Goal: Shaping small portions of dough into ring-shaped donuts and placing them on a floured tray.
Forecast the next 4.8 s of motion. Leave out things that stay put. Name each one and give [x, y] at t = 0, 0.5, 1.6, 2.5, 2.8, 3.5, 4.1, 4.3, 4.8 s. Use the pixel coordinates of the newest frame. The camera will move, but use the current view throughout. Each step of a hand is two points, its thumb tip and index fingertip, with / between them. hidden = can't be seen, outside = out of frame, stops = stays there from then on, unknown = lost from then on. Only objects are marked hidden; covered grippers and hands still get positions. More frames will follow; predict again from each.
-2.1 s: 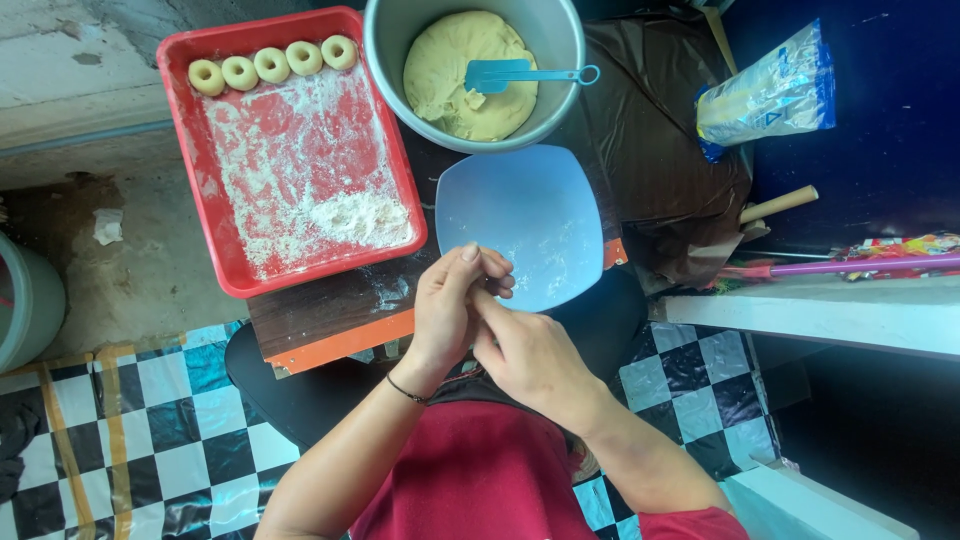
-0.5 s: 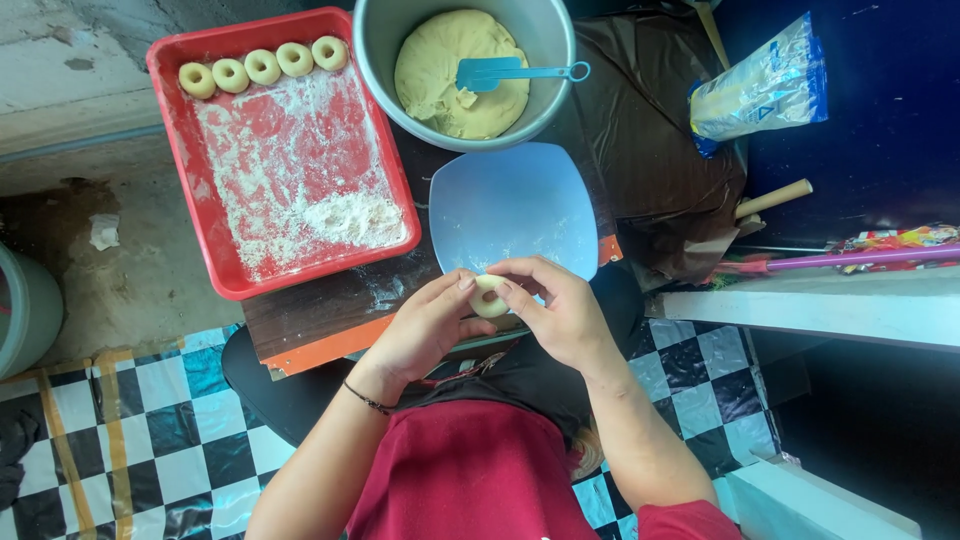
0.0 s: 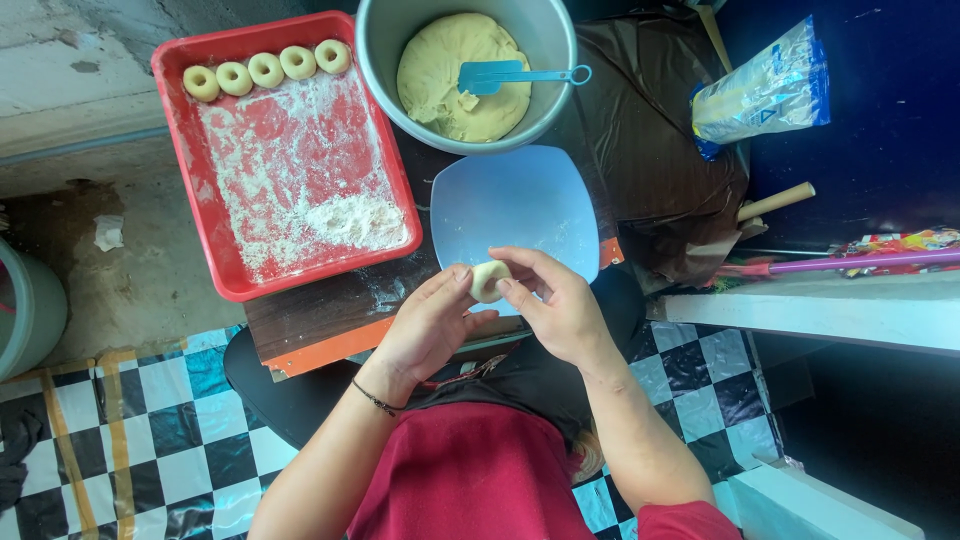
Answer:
ring-shaped dough piece: [489, 280] [487, 282] [491, 281] [489, 289] [491, 282] [490, 283] [497, 290] [499, 285] [525, 216]
left hand: [464, 271]/[480, 280] [458, 270]/[481, 280] [461, 272]/[489, 290] [464, 268]/[487, 297] [461, 266]/[491, 284] [463, 272]/[487, 297] [473, 266]/[497, 295] [469, 264]/[498, 291] [451, 270]/[457, 266]
right hand: [498, 285]/[491, 257] [496, 280]/[490, 252] [504, 286]/[500, 256] [506, 287]/[499, 259] [506, 291]/[505, 260] [499, 290]/[494, 261] [507, 289]/[498, 265] [512, 285]/[504, 260] [527, 213]/[526, 201]

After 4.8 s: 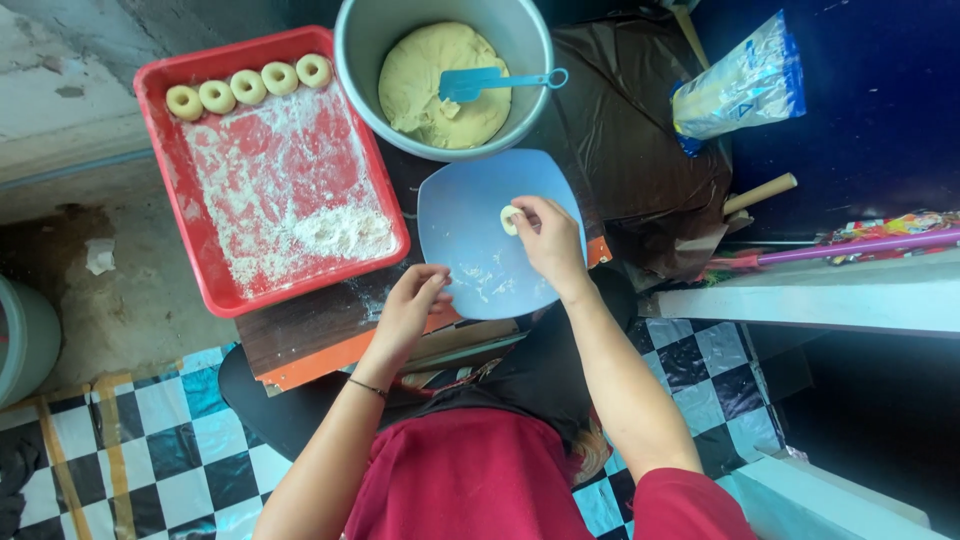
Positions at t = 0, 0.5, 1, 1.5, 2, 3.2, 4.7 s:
ring-shaped dough piece: [511, 219] [496, 207] [493, 217] [496, 223] [502, 218] [506, 213] [479, 268]
left hand: [441, 276]/[446, 272] [434, 279]/[425, 278] [436, 280]/[430, 280] [436, 281]/[431, 284] [443, 278]/[436, 278] [436, 280]/[433, 282] [480, 284]/[475, 266]
right hand: [513, 216]/[512, 205] [510, 224]/[497, 210] [515, 235]/[495, 220] [481, 234]/[499, 188] [496, 237]/[502, 221] [504, 236]/[510, 199] [494, 270]/[482, 274]

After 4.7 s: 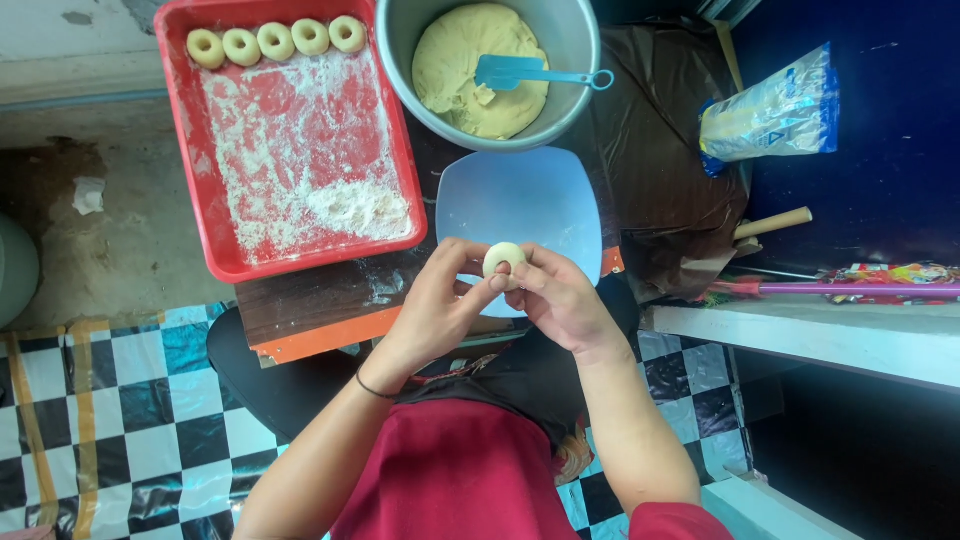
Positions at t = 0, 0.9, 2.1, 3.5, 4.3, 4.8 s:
ring-shaped dough piece: [504, 261] [509, 258] [498, 261] [476, 271] [457, 265] [460, 269]
left hand: [507, 279]/[500, 258] [476, 254]/[499, 252] [473, 266]/[481, 246] [456, 221]/[513, 217] [440, 224]/[461, 242] [454, 233]/[481, 251]
right hand: [519, 265]/[505, 267] [515, 259]/[515, 236] [516, 254]/[500, 258] [486, 283]/[482, 246] [505, 298]/[491, 276] [472, 320]/[458, 268]

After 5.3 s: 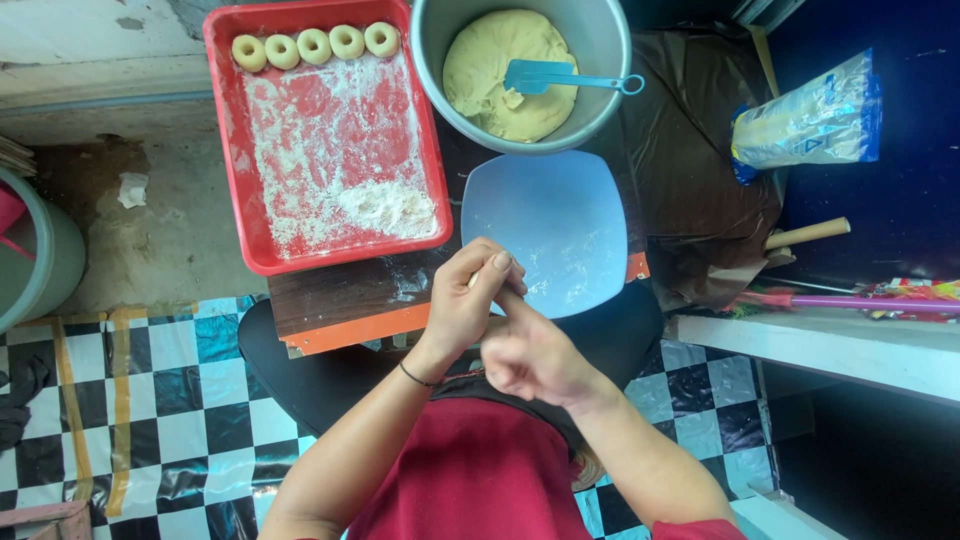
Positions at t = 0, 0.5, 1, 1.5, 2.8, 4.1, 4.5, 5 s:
ring-shaped dough piece: [477, 279] [481, 276] [475, 274] [483, 279] hidden [522, 294] stops
left hand: [508, 257]/[518, 287] [480, 235]/[496, 259] [470, 234]/[484, 256] [469, 240]/[501, 244] [503, 260]/[529, 263] [526, 301]/[522, 287] [511, 285]/[511, 283] [501, 279]/[510, 290]
right hand: [489, 349]/[466, 284] [512, 326]/[493, 287] [523, 306]/[507, 281] [484, 314]/[480, 280] [500, 341]/[482, 292] [515, 307]/[515, 281] [524, 299]/[521, 269] [528, 295]/[535, 256]

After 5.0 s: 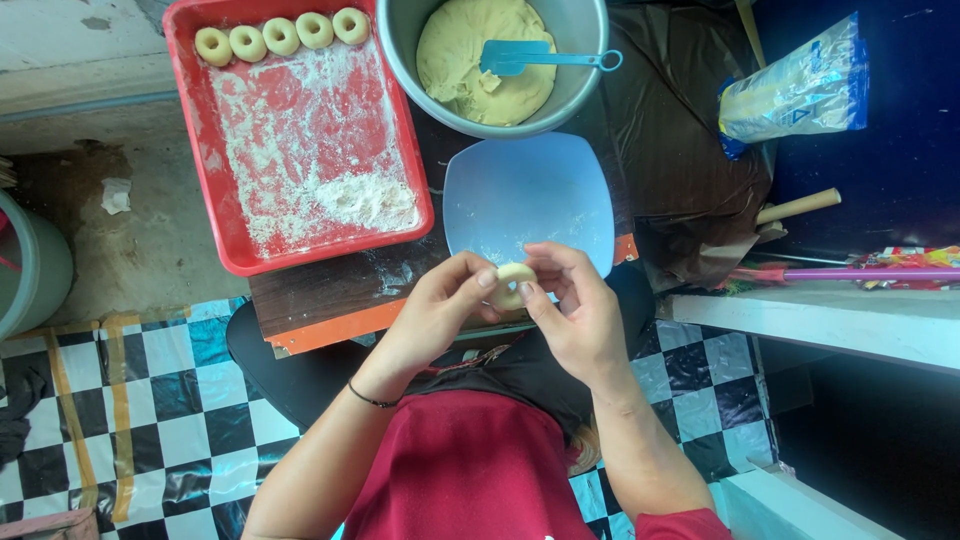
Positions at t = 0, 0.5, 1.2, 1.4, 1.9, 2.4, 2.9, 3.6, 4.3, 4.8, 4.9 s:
ring-shaped dough piece: [511, 285] [512, 283] [508, 282] [507, 288] [505, 283] [503, 281] [505, 272] [475, 267] [464, 270] [481, 280] [485, 269]
left hand: [493, 273]/[503, 283] [502, 283]/[513, 284] [480, 272]/[510, 284] [481, 270]/[511, 286] [478, 267]/[508, 281] [477, 269]/[507, 281] [451, 244]/[511, 239] [462, 239]/[500, 247] [445, 224]/[478, 243] [455, 232]/[507, 231] [454, 230]/[508, 231]
right hand: [521, 288]/[527, 248] [521, 287]/[523, 248] [517, 292]/[515, 262] [520, 291]/[510, 260] [522, 290]/[520, 255] [515, 295]/[517, 262] [508, 286]/[515, 258] [478, 331]/[464, 267] [495, 316]/[475, 293] [491, 282]/[501, 267] [476, 290]/[485, 274]

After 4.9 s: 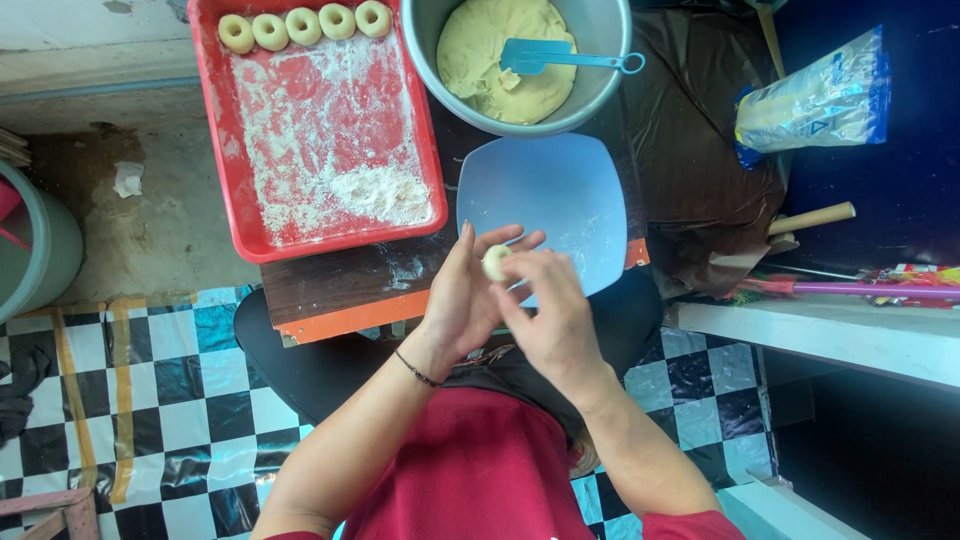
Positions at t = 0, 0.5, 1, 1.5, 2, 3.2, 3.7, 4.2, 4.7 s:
ring-shaped dough piece: [498, 262] [494, 266] [481, 188] [472, 128] [366, 97] [276, 111] stops
blue plastic spatula: [557, 57] [557, 57] [557, 57] [557, 57] [557, 57] [557, 57] [557, 57] [622, 73] [702, 47]
left hand: [465, 224]/[518, 227] [483, 231]/[520, 237] [493, 245]/[521, 236] [437, 276]/[438, 242] [437, 294]/[430, 258] [427, 292]/[422, 291] [540, 119]/[569, 101] [511, 104]/[496, 109] [515, 111]/[518, 101]
right hand: [486, 284]/[496, 268] [512, 306]/[501, 263] [485, 296]/[486, 287] [468, 155]/[467, 134] [384, 119]/[382, 117] [501, 242]/[473, 211] [595, 124]/[598, 86] [582, 99]/[591, 73] [587, 89]/[610, 63]

